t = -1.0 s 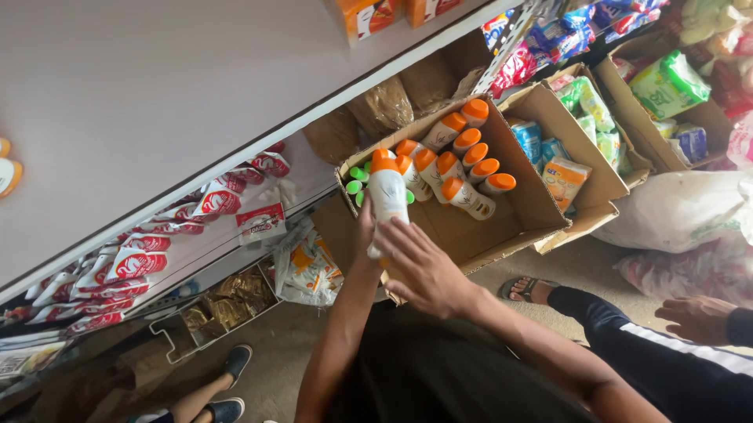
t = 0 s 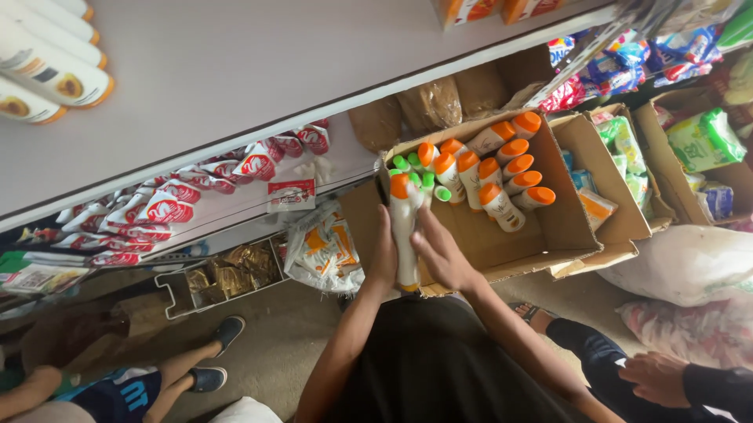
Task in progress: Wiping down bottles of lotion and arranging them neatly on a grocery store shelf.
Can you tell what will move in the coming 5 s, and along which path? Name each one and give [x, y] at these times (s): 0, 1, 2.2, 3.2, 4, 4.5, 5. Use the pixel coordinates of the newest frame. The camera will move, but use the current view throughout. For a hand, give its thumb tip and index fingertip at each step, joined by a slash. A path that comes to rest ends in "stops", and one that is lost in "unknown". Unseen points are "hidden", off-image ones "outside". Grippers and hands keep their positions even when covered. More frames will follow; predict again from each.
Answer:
white lotion bottle with orange cap: [404, 230] [329, 248] [269, 254] [296, 261] [317, 245] [336, 231] [329, 222]
small white wipe: hidden [308, 286] [241, 268] [294, 201] [311, 213] [325, 228] [325, 247]
left hand: [390, 200]/[410, 205] [304, 232]/[337, 230] [258, 231]/[276, 234] [292, 235]/[315, 229] [303, 207]/[337, 230] [312, 202]/[346, 211] [302, 204]/[339, 211]
right hand: [414, 239]/[412, 199] [322, 331]/[310, 271] [248, 269]/[250, 264] [299, 203]/[302, 203] [316, 222]/[319, 182] [330, 242]/[330, 234] [325, 258]/[332, 241]

